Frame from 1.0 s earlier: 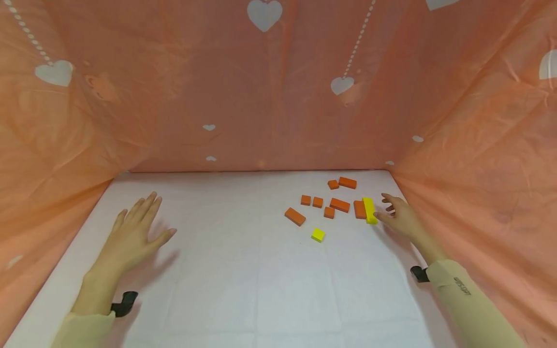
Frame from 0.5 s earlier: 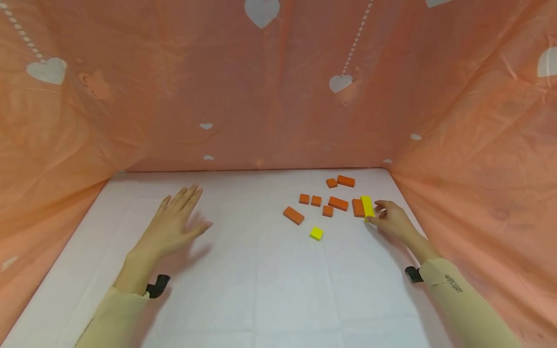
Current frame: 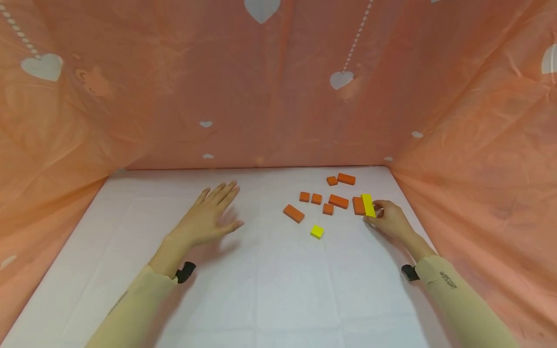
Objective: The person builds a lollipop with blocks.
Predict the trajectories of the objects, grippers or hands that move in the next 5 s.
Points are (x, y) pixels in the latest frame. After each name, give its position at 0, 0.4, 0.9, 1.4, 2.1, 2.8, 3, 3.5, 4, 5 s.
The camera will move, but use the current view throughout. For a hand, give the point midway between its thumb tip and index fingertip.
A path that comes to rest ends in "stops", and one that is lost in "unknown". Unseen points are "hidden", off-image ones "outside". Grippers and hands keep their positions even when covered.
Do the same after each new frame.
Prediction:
long yellow block: (368, 206) (369, 205) (371, 206) (367, 204) (335, 207) (309, 211) (299, 212) (273, 222) (256, 230) (252, 233)
left hand: (237, 205) (269, 217) (291, 218) (302, 214) (315, 202) (295, 202) (286, 203) (262, 216) (245, 224) (244, 226)
right hand: (366, 212) (367, 212) (372, 213) (369, 211) (338, 215) (311, 218) (301, 220) (272, 230) (254, 238) (252, 240)

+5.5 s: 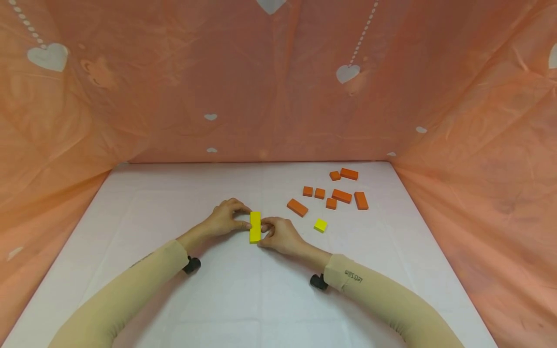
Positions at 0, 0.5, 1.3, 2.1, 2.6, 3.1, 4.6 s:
small yellow square block: (320, 225) (320, 225) (320, 225) (321, 226) (321, 225) (308, 216) (258, 206)
left hand: (247, 220) (246, 218) (248, 240) stops
right hand: (256, 233) (259, 228) (320, 217) (321, 228) (321, 228) (307, 218) (256, 206)

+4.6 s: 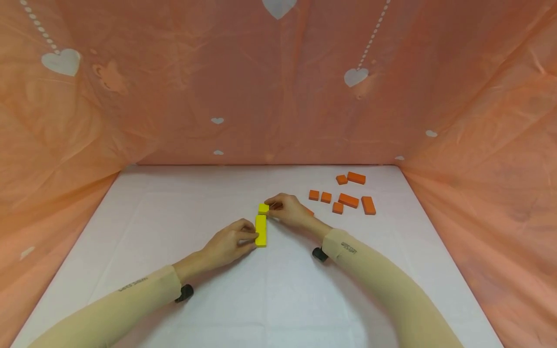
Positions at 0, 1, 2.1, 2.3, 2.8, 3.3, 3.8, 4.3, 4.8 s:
right hand: (262, 209) (260, 210) (268, 202) (275, 197) (304, 202) (306, 214) stops

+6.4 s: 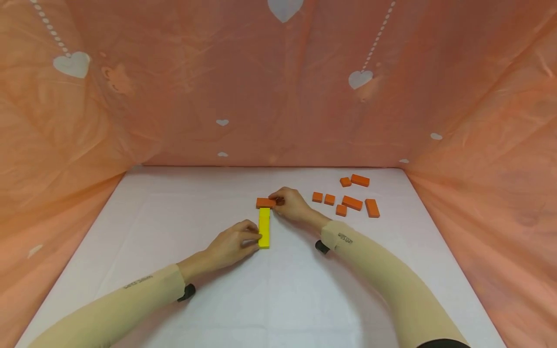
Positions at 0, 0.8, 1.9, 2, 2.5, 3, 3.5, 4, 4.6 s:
small orange square block: (341, 210) (341, 210) (341, 210) (341, 210) (341, 210) (341, 210) (341, 210) (342, 210) (323, 199)
left hand: (257, 244) (257, 244) (257, 244) (257, 244) (257, 244) (257, 244) (257, 244) (257, 241) (251, 213)
right hand: (269, 204) (267, 205) (269, 198) (271, 196) (309, 190) (340, 202) (341, 209) (340, 210) (323, 200)

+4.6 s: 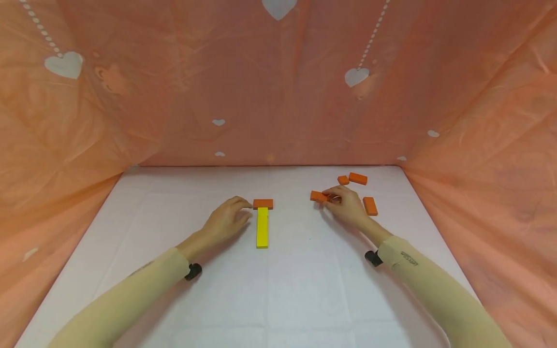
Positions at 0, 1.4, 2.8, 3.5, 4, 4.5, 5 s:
small orange square block: (321, 198) (261, 191) stops
right hand: (321, 199) (259, 192) (257, 195) (279, 182) (330, 189) (329, 198) (325, 199)

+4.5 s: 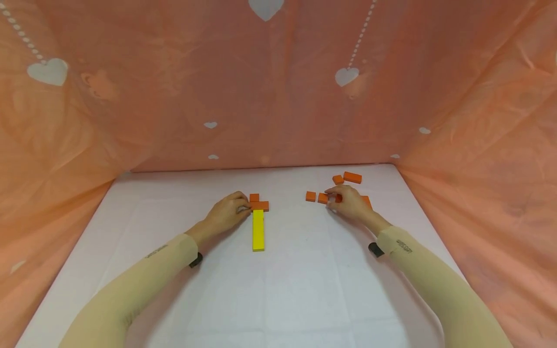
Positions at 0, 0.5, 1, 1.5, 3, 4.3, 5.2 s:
small orange square block: (323, 198) (322, 199) (323, 197) (313, 186) (266, 196) stops
right hand: (324, 198) (320, 199) (321, 198) (311, 187) (263, 196) (261, 197) (267, 184)

